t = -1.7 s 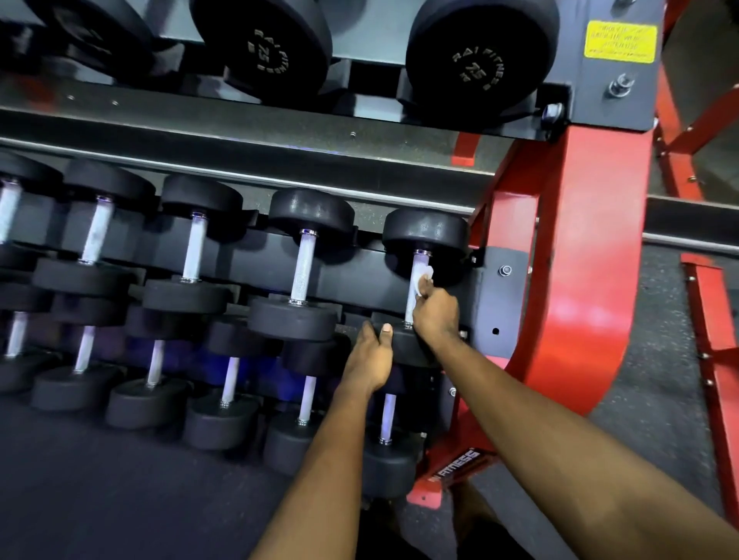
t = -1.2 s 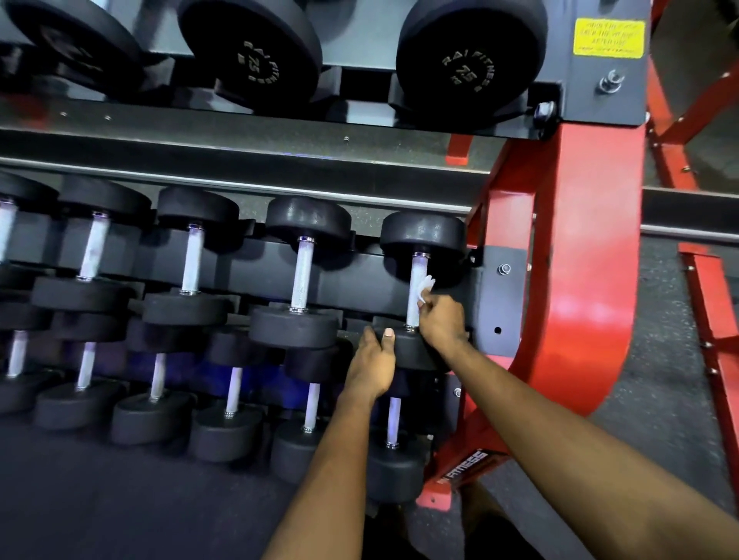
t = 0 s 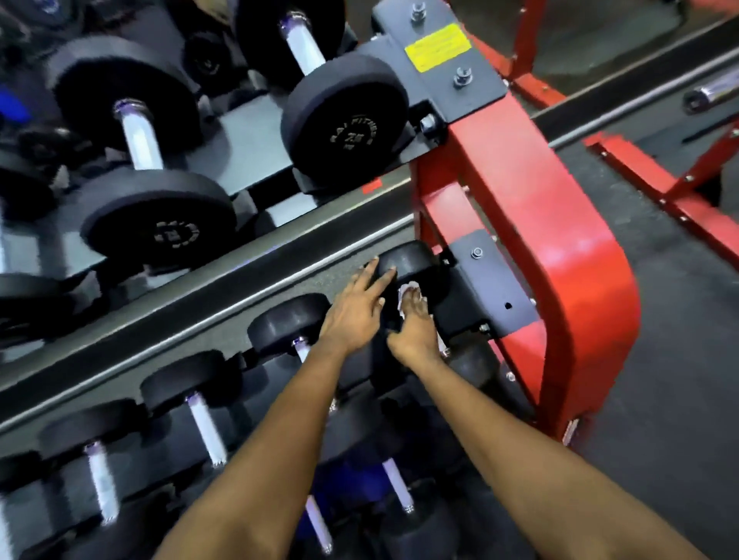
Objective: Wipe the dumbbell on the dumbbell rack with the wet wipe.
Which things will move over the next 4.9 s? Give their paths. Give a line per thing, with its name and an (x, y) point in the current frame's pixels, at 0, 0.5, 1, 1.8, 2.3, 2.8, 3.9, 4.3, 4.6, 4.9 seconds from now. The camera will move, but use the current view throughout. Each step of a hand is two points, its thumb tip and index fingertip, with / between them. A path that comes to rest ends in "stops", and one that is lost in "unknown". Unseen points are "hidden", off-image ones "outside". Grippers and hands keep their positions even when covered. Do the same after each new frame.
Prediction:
white wet wipe: (406, 294) (409, 288) (408, 289) (405, 290) (402, 291) (402, 290) (419, 284) (434, 294) (435, 290) (426, 297)
left hand: (378, 300)/(392, 266) (349, 300)/(392, 266) (349, 301)/(391, 269) (345, 305)/(391, 268) (349, 305)/(391, 268) (354, 306)/(389, 267) (349, 307)/(392, 268) stops
right hand: (390, 328)/(412, 289) (387, 322)/(416, 287) (392, 321)/(412, 291) (377, 328)/(414, 287) (381, 332)/(410, 290) (374, 329)/(412, 287) (418, 290)/(412, 293) (435, 295)/(435, 295) (427, 293)/(428, 296) (414, 292)/(415, 296)

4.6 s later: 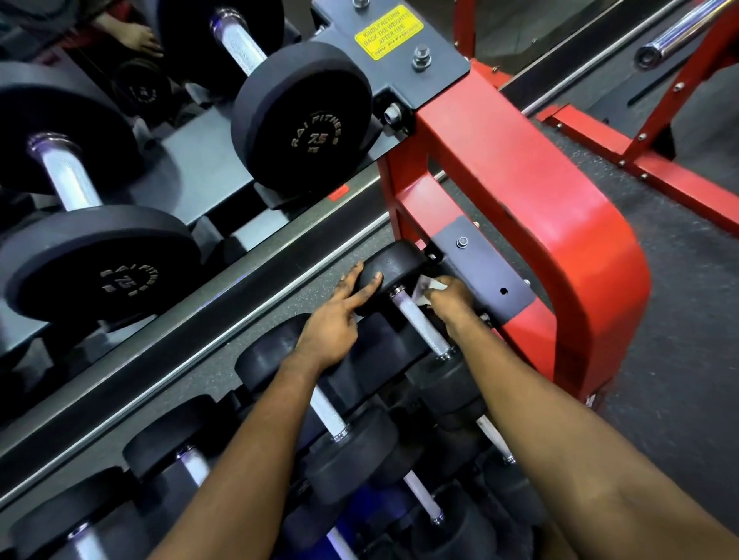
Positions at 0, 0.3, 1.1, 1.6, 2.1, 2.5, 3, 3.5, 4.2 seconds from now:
white wet wipe: (428, 289) (421, 297) (401, 304) (414, 308) (409, 309) (408, 306) (415, 321) (447, 333) (426, 325)
left hand: (343, 319)/(383, 272) (341, 319)/(382, 272) (344, 322)/(384, 271) (346, 319)/(384, 271) (378, 287)/(393, 261) (377, 287)/(394, 261) (377, 287)/(393, 261) stops
right hand: (420, 293)/(423, 296) (407, 294)/(408, 298) (408, 300)/(415, 304) (420, 304)/(424, 311) (410, 302)/(416, 316) (417, 304)/(416, 314) (421, 313)/(420, 320) (449, 327)/(445, 335) (440, 319)/(433, 319)

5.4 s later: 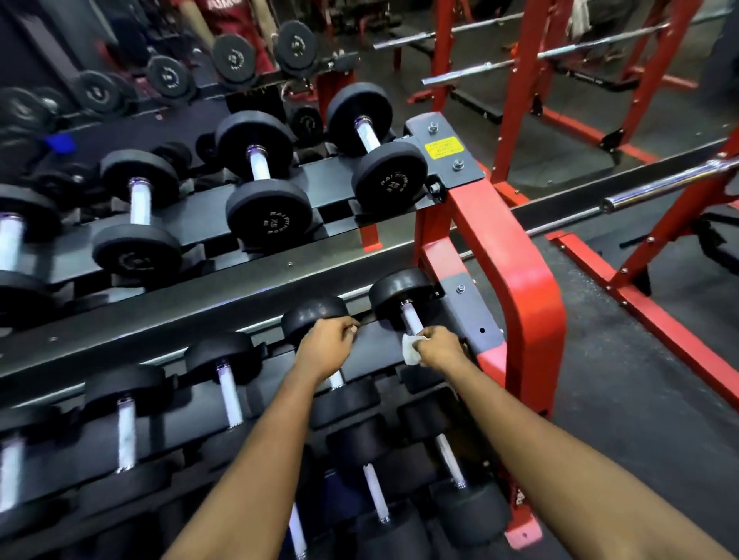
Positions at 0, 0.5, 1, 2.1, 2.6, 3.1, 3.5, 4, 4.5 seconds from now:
white wet wipe: (412, 348) (371, 354) (344, 358) (338, 374) (339, 373) (322, 384) (307, 393) stops
left hand: (350, 328)/(359, 325) (308, 330)/(319, 328) (296, 319)/(308, 301) (287, 327)/(308, 302) stops
right hand: (416, 347)/(412, 345) (381, 351)/(376, 350) (352, 359)/(351, 355) (343, 373)/(347, 370) (341, 376)/(346, 376) (330, 375)/(336, 369) (315, 381)/(321, 379) (321, 381)/(324, 376) (326, 379)/(327, 378)

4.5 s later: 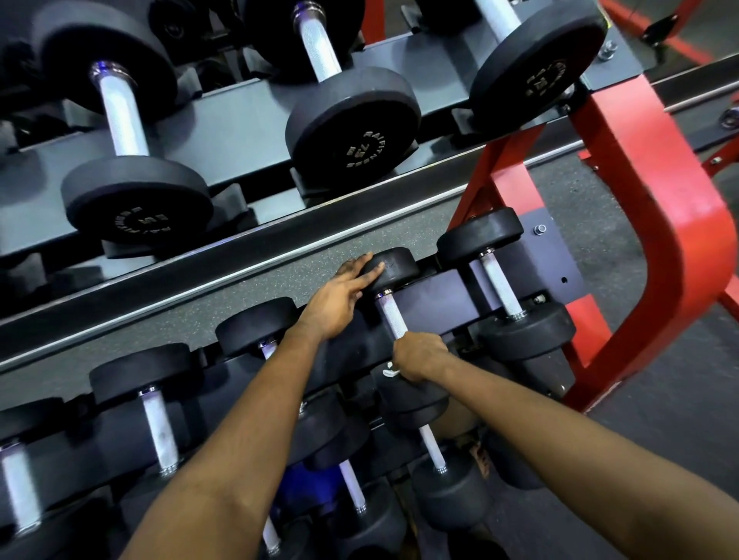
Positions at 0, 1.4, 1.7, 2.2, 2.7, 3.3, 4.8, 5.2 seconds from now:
white wet wipe: (390, 369) (411, 347) (416, 333) (392, 295) (392, 293) (393, 292) (377, 306) (381, 306)
left hand: (352, 293)/(378, 264) (361, 291)/(381, 260) (358, 292)/(381, 261) (336, 302)/(382, 265) stops
right hand: (408, 357)/(404, 352) (428, 347)/(417, 353) (423, 329)/(414, 330) (381, 322)/(383, 298) (380, 320)/(387, 299) (385, 313)/(387, 305) (392, 318)/(376, 310) (403, 316)/(387, 303)

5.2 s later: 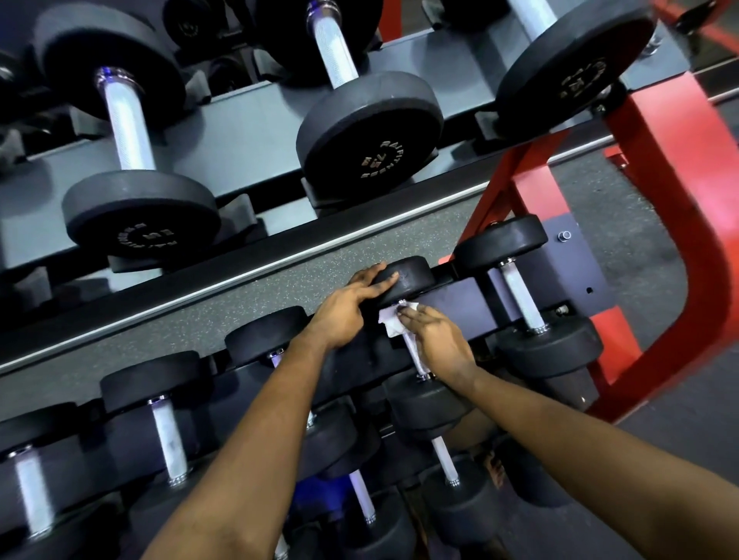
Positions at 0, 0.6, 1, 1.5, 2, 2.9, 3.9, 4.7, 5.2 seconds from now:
white wet wipe: (395, 318) (411, 304) (425, 312) (432, 335) (409, 319) (427, 348) (405, 319) (407, 329) (421, 347)
left hand: (346, 317)/(398, 274) (346, 315)/(397, 274) (350, 312)/(396, 276) stops
right hand: (417, 330)/(401, 314) (393, 311)/(407, 304) (418, 313)/(424, 315) (424, 326)/(437, 308) (411, 325)/(412, 322) (411, 368)/(426, 337) (388, 368)/(397, 329) (390, 371)/(400, 340) (396, 377)/(412, 349)

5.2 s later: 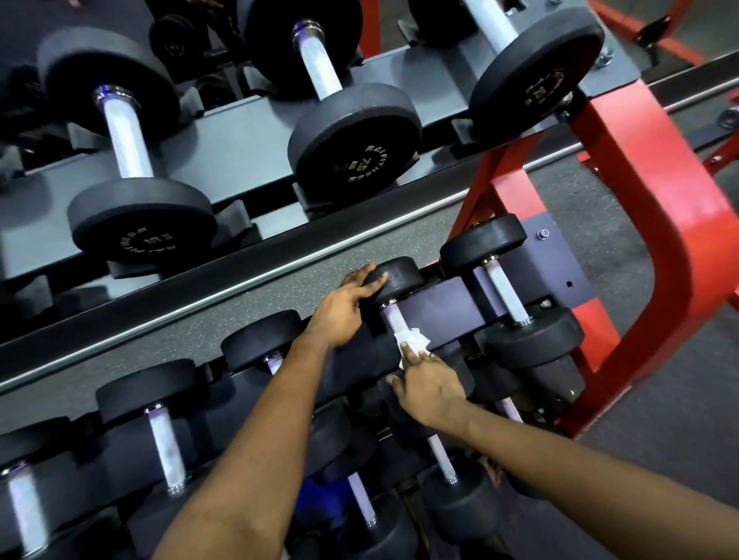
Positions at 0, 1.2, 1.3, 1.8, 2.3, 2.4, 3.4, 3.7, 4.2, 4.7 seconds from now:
white wet wipe: (412, 343) (401, 357) (405, 353) (391, 335) (396, 312) (385, 313) (385, 323) (393, 348) (384, 322) (391, 345)
right hand: (390, 372)/(404, 346) (410, 358)/(409, 355) (408, 356)/(413, 354) (414, 301)/(397, 331) (383, 334)/(386, 316) (385, 325)/(382, 317) (392, 314)/(390, 316) (391, 345)/(393, 344) (376, 331)/(386, 323) (391, 352)/(399, 345)

